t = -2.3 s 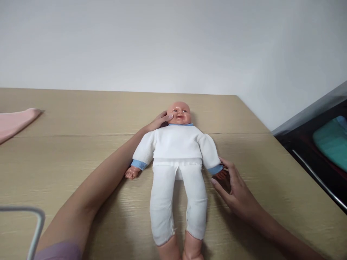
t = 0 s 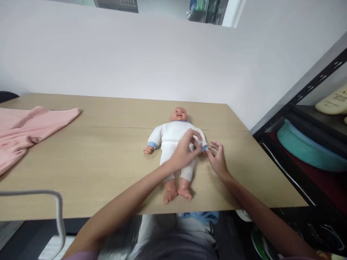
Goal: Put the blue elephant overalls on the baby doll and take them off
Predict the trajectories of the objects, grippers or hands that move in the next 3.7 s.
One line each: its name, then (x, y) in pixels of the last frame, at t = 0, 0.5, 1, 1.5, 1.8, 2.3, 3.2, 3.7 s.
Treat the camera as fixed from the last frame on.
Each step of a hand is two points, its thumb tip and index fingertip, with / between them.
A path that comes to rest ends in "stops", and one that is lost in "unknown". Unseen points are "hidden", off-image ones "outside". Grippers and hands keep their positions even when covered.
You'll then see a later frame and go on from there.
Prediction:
blue elephant overalls: (200, 216) (200, 216) (204, 216) outside (196, 189) (173, 136) (180, 137) (178, 136)
left hand: (203, 142)/(200, 141) (191, 239)/(201, 239) (187, 219)/(185, 215) outside/(165, 253) (188, 176)/(184, 165) (176, 100)/(172, 105) (185, 134)/(187, 114) (180, 127)/(173, 115)
right hand: (206, 147)/(211, 142) (222, 227)/(222, 224) unknown

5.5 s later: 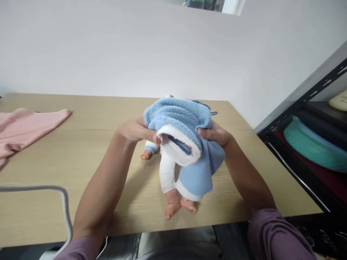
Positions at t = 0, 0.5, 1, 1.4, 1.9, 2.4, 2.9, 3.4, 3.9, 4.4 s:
blue elephant overalls: (187, 137) (188, 130) (186, 122) (189, 127) (186, 202) (182, 212) (180, 195) (178, 183) (184, 186) (189, 185)
left hand: (160, 141)/(159, 137) (170, 143)/(173, 125) (167, 143)/(180, 119) (188, 128)/(181, 118) (172, 198)/(164, 192) (169, 209)/(167, 201) (162, 197)/(164, 184) (166, 188)/(169, 173) (158, 171)/(160, 170) (194, 166)/(189, 165)
right hand: (194, 133)/(176, 115) (205, 122)/(187, 117) (187, 136)/(181, 105) (190, 121)/(188, 112) (182, 197)/(179, 187) (178, 208)/(173, 189) (183, 196)/(182, 189) (183, 187)/(178, 172) (196, 183)/(190, 173) (196, 174)/(187, 168)

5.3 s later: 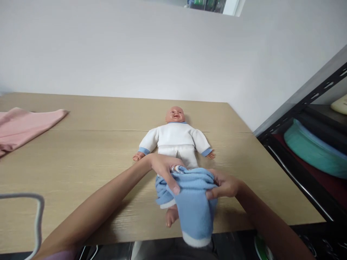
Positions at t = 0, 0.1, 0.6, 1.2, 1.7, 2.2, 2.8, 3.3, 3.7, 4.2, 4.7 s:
blue elephant overalls: (187, 194) (189, 192) (186, 185) (185, 182) (185, 182) (188, 199) (190, 200) (185, 198) (183, 194) (178, 184) (176, 172)
left hand: (180, 197)/(180, 192) (176, 198)/(175, 191) (186, 174)/(185, 177) (177, 181)/(184, 181) (183, 185)/(186, 183) (193, 195)/(189, 190) (188, 200)/(187, 188) (184, 197)/(184, 193) (183, 206)/(185, 184) (167, 177)/(166, 172) (166, 158)/(165, 156)
right hand: (206, 200)/(193, 188) (205, 180)/(194, 175) (221, 202)/(190, 187) (207, 194)/(190, 187) (197, 181)/(193, 166) (194, 209)/(194, 194) (207, 203)/(205, 197) (204, 199)/(203, 185) (206, 201)/(202, 183) (195, 171)/(194, 167) (189, 154)/(190, 156)

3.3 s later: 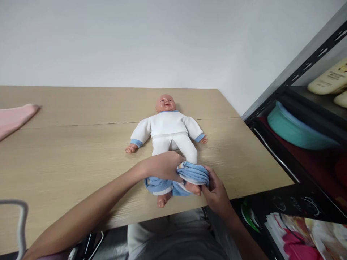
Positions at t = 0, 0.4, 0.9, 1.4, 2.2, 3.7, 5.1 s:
blue elephant overalls: (182, 181) (179, 177) (174, 168) (172, 159) (172, 154) (174, 152) (172, 148)
left hand: (181, 180)/(180, 176) (180, 187)/(181, 168) (163, 164)/(161, 159) (160, 147)/(159, 145) (156, 135)/(154, 137) (158, 143)/(155, 142) (151, 131)/(151, 132)
right hand: (198, 179)/(197, 168) (201, 180)/(196, 166) (189, 156)/(188, 152) (183, 141)/(184, 143) (185, 135)/(185, 136) (191, 141)/(192, 141) (186, 126)/(188, 128)

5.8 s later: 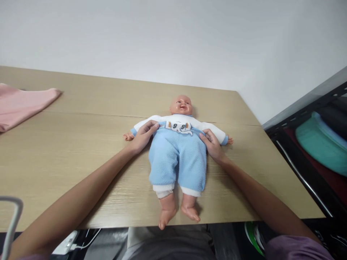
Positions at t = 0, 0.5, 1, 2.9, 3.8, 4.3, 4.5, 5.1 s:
left hand: (160, 124)/(159, 130) (157, 122)/(154, 125) (155, 128)/(155, 131) (163, 110)/(161, 115) unknown
right hand: (199, 133)/(201, 137) (180, 114)/(177, 112) (144, 129)/(139, 127) (175, 113)/(180, 112) (182, 113)/(187, 113) (187, 125)/(195, 127) (188, 125)/(199, 128) (215, 145)/(215, 134)

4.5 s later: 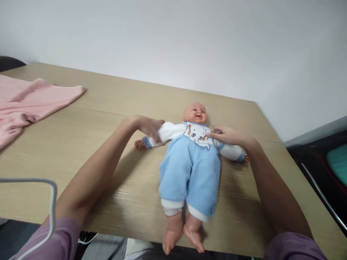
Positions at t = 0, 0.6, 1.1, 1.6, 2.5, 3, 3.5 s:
left hand: (160, 138)/(163, 125) (152, 125)/(154, 117) (219, 142)/(218, 136) (223, 149)/(221, 146) (217, 134)/(216, 133) (209, 129)/(212, 128) (203, 129)/(208, 130)
right hand: (204, 135)/(215, 139) (231, 160)/(231, 147) (237, 153)/(241, 144) (216, 147)/(220, 136) (221, 137)/(218, 142) unknown

